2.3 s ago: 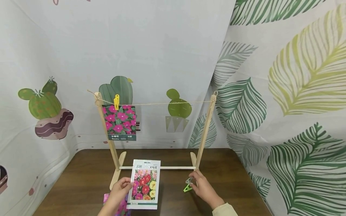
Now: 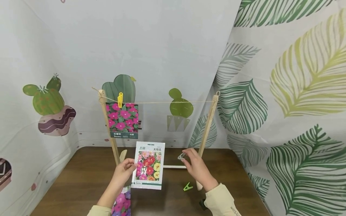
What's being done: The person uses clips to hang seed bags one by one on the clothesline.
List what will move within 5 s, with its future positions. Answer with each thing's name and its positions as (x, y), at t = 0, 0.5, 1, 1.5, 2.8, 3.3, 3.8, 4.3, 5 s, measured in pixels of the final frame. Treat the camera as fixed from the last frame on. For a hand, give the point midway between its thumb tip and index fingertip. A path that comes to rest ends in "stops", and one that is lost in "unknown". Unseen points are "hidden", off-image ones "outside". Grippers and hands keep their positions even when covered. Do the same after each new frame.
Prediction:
white seed packet with red and yellow flowers: (149, 166) (149, 160) (150, 155) (148, 150) (152, 141) (152, 137) (153, 132) (152, 128) (153, 126)
gray clip: (182, 157) (181, 153) (180, 147) (177, 141) (175, 126) (172, 118) (170, 111) (165, 104) (160, 99)
left hand: (137, 165) (137, 159) (138, 154) (136, 149) (139, 141) (140, 136) (141, 131) (141, 128) (141, 125)
right hand: (183, 157) (182, 152) (180, 147) (178, 141) (176, 127) (174, 118) (173, 111) (169, 104) (161, 99)

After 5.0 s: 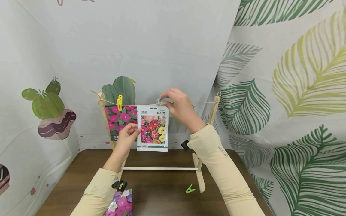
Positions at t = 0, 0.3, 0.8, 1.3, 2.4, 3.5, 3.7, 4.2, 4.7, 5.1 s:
gray clip: (160, 101) (158, 101) (156, 102) (155, 102) (153, 105) stops
left hand: (141, 128) (141, 128) (141, 127) (141, 127) (139, 125) (139, 127) (138, 127) (134, 128) (131, 128) (130, 129)
right hand: (161, 101) (158, 101) (156, 101) (155, 100) (152, 101) (151, 100) (152, 100) (152, 101) (155, 103) (159, 104)

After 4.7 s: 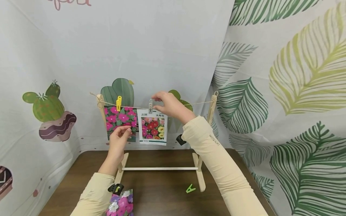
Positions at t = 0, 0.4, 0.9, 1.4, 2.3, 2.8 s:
left hand: (130, 128) (129, 130) (124, 131) (121, 134) (116, 145) (116, 157)
right hand: (153, 103) (156, 104) (160, 107) (166, 112) (182, 129) (191, 144)

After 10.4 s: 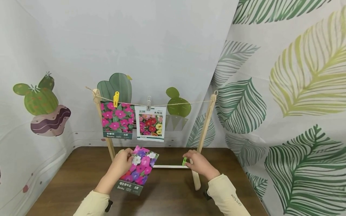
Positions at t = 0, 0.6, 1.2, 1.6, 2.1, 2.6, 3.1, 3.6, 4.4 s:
seed packet with purple, pink and white flowers: (138, 170) (143, 163) (147, 156) (150, 151) (155, 147) (163, 142) (169, 138) (174, 134) (179, 130)
green clip: (185, 161) (185, 155) (188, 148) (188, 141) (189, 132) (190, 125) (191, 119) (194, 114) (193, 106)
left hand: (133, 157) (137, 150) (141, 143) (144, 139) (149, 134) (155, 130) (160, 127) (163, 124) (168, 119)
right hand: (185, 161) (185, 155) (187, 149) (188, 142) (189, 132) (191, 124) (193, 119) (197, 114) (196, 105)

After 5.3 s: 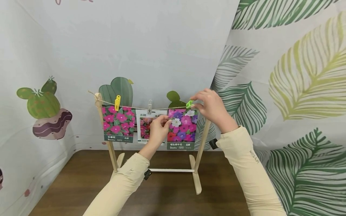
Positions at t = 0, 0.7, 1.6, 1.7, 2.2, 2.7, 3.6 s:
right hand: (192, 104) (191, 104) (187, 106) stops

